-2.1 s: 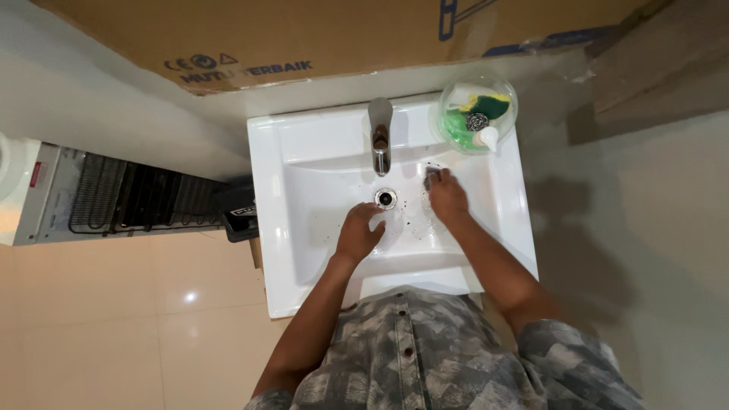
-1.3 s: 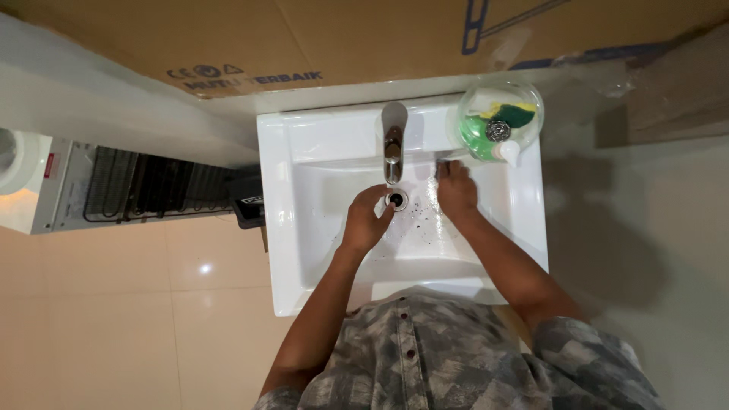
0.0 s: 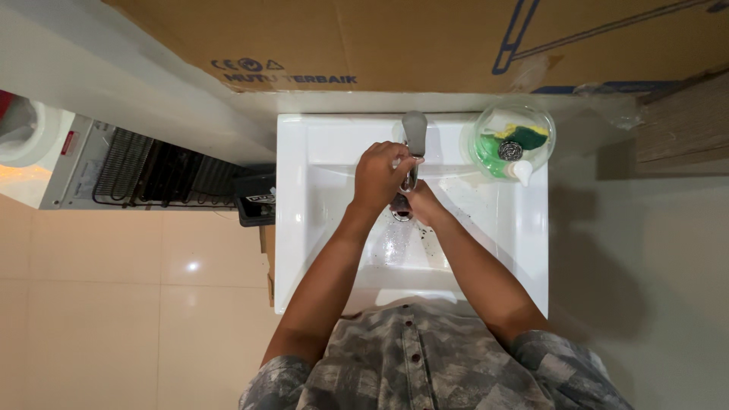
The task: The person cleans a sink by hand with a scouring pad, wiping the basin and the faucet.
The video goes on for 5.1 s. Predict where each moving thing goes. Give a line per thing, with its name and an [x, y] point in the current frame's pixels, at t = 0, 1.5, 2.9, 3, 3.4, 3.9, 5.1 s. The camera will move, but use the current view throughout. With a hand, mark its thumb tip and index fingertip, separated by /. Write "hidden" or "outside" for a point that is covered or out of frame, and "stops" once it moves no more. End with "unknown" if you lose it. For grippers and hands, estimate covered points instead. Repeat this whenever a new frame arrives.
dark gray scouring pad: [401, 203] hidden [406, 199] [420, 186] [459, 185] [459, 212] [456, 246]
chrome faucet lever: [415, 130] [410, 129] [410, 131] [411, 132] [410, 145] stops
left hand: [415, 161]/[406, 156] [379, 186]/[383, 185] [412, 159]/[406, 165] [413, 169]/[406, 173] [393, 200]/[393, 202] [414, 243]/[412, 239] [407, 261]/[405, 254]
right hand: [393, 181]/[390, 187] [383, 189]/[387, 191] [402, 187]/[401, 188] [416, 183]/[417, 181] [461, 194]/[448, 184] [462, 228]/[454, 210] [474, 253]/[459, 247]

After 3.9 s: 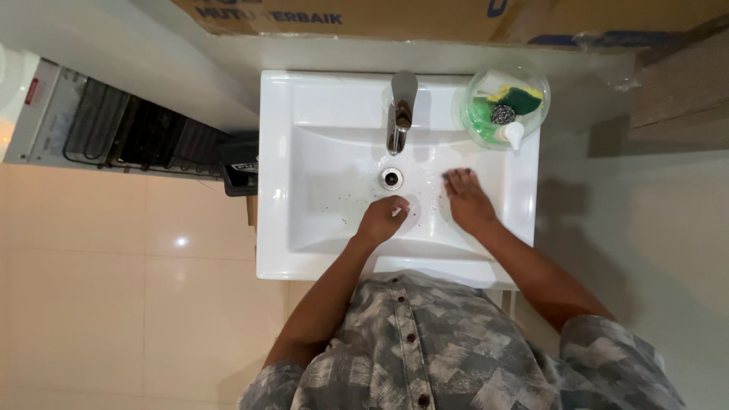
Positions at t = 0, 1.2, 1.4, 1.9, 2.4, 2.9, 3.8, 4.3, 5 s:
dark gray scouring pad: [453, 180] [449, 216] [456, 190] [450, 239] [400, 222] [419, 208] [409, 213] [372, 222] [388, 225]
left hand: [407, 209]/[405, 205] [398, 228]/[397, 221] [399, 230]/[396, 222] [393, 236]/[392, 226] [385, 233]/[385, 224] [370, 234]/[371, 226] [364, 230]/[364, 222] [357, 227]/[363, 216] [327, 226]/[331, 217]
right hand: [456, 196]/[448, 179] [466, 222]/[451, 217] [462, 202]/[457, 195] [469, 246]/[449, 252] [420, 225]/[396, 228] [428, 222]/[419, 208] [416, 226]/[407, 215] [378, 231]/[371, 228] [395, 236]/[383, 226]

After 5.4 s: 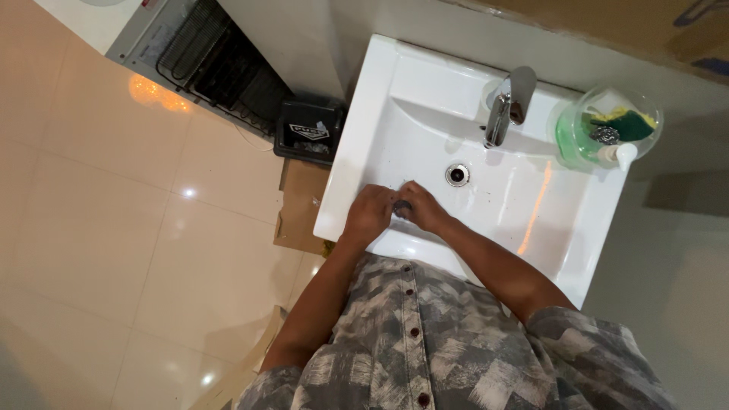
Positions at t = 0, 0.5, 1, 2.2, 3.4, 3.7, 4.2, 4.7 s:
dark gray scouring pad: [401, 206] [427, 191] [373, 207] [380, 149] [391, 141] [395, 159] [378, 131] [411, 138]
left hand: [386, 202]/[390, 197] [363, 191]/[372, 180] [352, 186]/[360, 174] [354, 161]/[365, 143] [359, 163]/[369, 145] stops
right hand: [400, 213]/[394, 201] [423, 199]/[426, 185] [371, 219]/[373, 198] [380, 166]/[384, 140] [393, 159]/[394, 130] [395, 178]/[396, 150] [381, 156]/[381, 121] [409, 162]/[413, 131]

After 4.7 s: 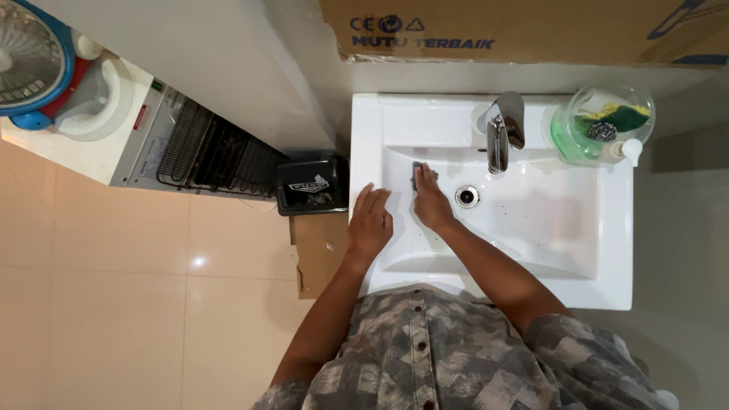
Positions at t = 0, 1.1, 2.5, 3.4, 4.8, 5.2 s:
dark gray scouring pad: [419, 174] [404, 180] [429, 237] [438, 240] [452, 232] [418, 246]
left hand: [383, 212]/[387, 191] [386, 213]/[393, 196] [398, 255]/[410, 243] [408, 249]/[414, 238] stops
right hand: [422, 196]/[419, 167] [411, 202]/[403, 169] [431, 244]/[431, 228] [440, 241]/[435, 235] [468, 236]/[451, 232] [436, 248]/[416, 252]

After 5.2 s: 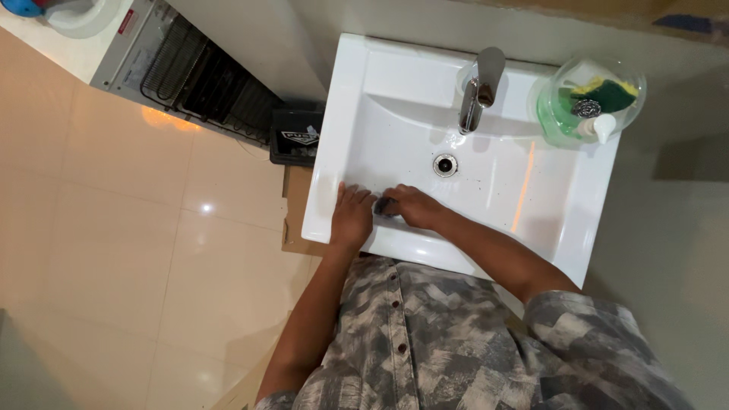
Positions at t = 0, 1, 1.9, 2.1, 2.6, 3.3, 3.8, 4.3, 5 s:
dark gray scouring pad: [384, 206] [401, 209] [470, 223] [450, 218] [442, 193] [433, 207] [497, 215] [470, 195] [499, 169]
left hand: [366, 208]/[374, 197] [382, 206]/[389, 198] [398, 217]/[406, 202] [398, 218]/[405, 201] [394, 219]/[399, 203] [408, 217]/[413, 201] [418, 217]/[423, 201] [424, 214]/[430, 199] [434, 203]/[439, 189]
right hand: [402, 211]/[381, 212] [403, 216]/[403, 199] [470, 228]/[479, 215] [449, 227]/[457, 209] [438, 201]/[448, 185] [432, 214]/[436, 195] [499, 229]/[495, 226] [474, 208]/[471, 193] [493, 175]/[497, 170]

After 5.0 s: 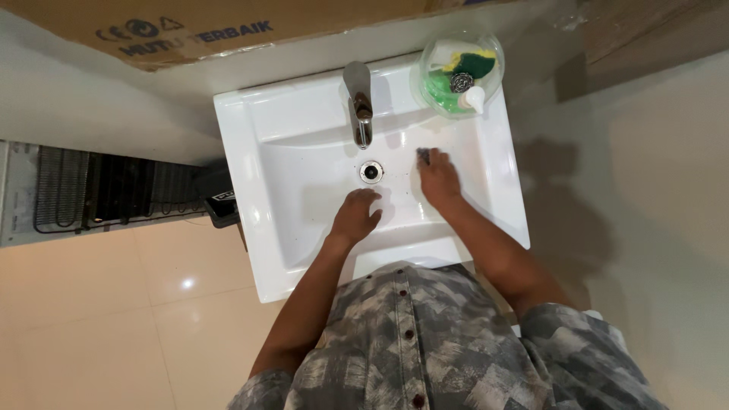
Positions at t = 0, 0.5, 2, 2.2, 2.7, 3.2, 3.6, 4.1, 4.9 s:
dark gray scouring pad: [424, 156] [448, 138] [382, 159] [385, 155] [383, 151] [378, 150] [366, 139] [395, 154] [369, 143]
chrome faucet lever: [358, 83] [358, 83] [358, 83] [358, 83] [367, 64] [368, 57] stops
left hand: [379, 213]/[377, 197] [376, 191]/[373, 175] [373, 190]/[366, 176] [370, 163]/[363, 151] [381, 105]/[372, 111] [379, 85]/[373, 93] [359, 91]/[358, 92] [386, 128]/[387, 122] [350, 144]/[355, 146]
right hand: [420, 164]/[423, 158] [448, 151]/[445, 141] [388, 168]/[382, 153] [389, 165]/[386, 152] [373, 131]/[370, 137] [364, 131]/[366, 135] [356, 133]/[355, 124] [393, 140]/[389, 141] [366, 138]/[361, 129]

